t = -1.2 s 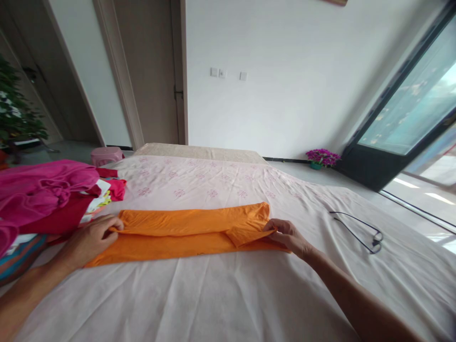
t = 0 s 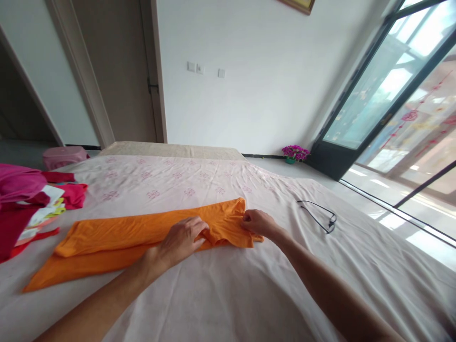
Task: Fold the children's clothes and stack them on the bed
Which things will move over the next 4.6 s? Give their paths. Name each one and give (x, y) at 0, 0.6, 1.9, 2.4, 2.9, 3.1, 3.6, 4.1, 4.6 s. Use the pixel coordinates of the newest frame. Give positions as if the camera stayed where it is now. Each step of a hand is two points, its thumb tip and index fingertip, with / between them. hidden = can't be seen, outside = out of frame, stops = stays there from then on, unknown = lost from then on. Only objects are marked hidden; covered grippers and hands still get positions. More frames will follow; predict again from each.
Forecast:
orange child's shirt: (158, 237) (160, 237) (159, 236) (163, 236) stops
left hand: (201, 238)/(207, 233) (196, 217)/(209, 211) (212, 223)/(216, 219) (195, 231)/(200, 214) (109, 234)/(118, 218) (95, 234)/(103, 217) (132, 242)/(142, 224) (115, 238)/(118, 221) (128, 228)/(128, 217)
right hand: (245, 224)/(248, 225) (239, 200)/(233, 192) (254, 209)/(244, 205) (228, 214)/(228, 203) (209, 220)/(207, 206) (210, 219)/(209, 205) (181, 241)/(177, 222) (215, 218)/(218, 205) (215, 214)/(214, 200)

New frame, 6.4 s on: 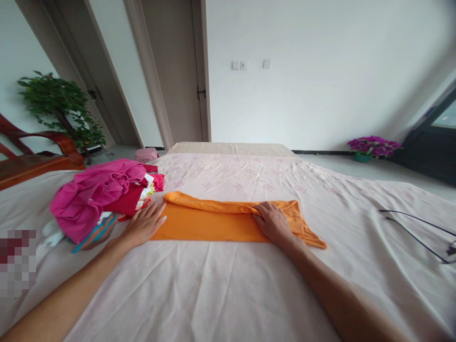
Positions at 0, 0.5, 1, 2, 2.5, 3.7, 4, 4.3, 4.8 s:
left hand: (161, 219)/(164, 206) (172, 210)/(175, 205) (223, 215)/(224, 201) (165, 198)/(166, 196) (154, 217)/(159, 216) (178, 214)/(172, 202) (183, 214)/(185, 202) (188, 219)/(189, 205) (188, 219)/(190, 205)
right hand: (255, 213)/(252, 209) (255, 213)/(252, 209) (255, 215)/(251, 209) (255, 218)/(248, 216) (252, 221)/(246, 222) (252, 226)/(244, 226) (253, 226)/(245, 227) (278, 205)/(274, 201) (294, 206)/(293, 199)

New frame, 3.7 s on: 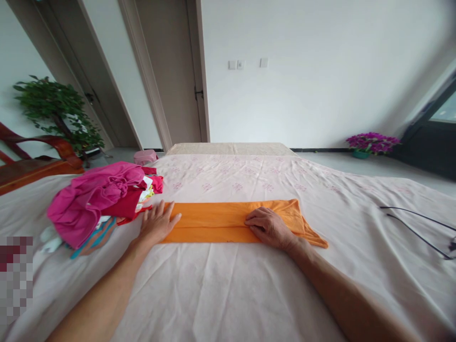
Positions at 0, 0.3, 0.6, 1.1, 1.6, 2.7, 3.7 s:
left hand: (178, 216)/(172, 204) (183, 216)/(184, 204) (188, 221)/(189, 207) (188, 221)/(190, 207) unknown
right hand: (252, 227)/(245, 227) (253, 227)/(246, 228) (278, 205)/(274, 201) (295, 205)/(293, 198) (305, 210)/(302, 205) (301, 250)/(287, 248) (281, 227)/(264, 216)

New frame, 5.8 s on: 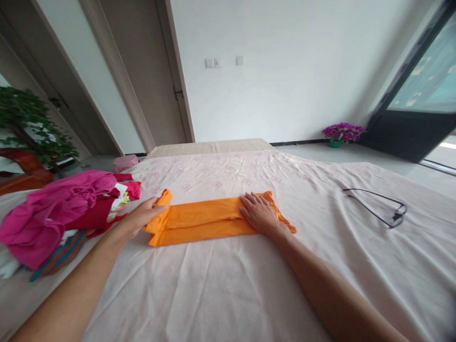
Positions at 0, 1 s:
orange child's shirt: (210, 219) (223, 217)
left hand: (176, 208)/(172, 205) (197, 211)/(196, 202)

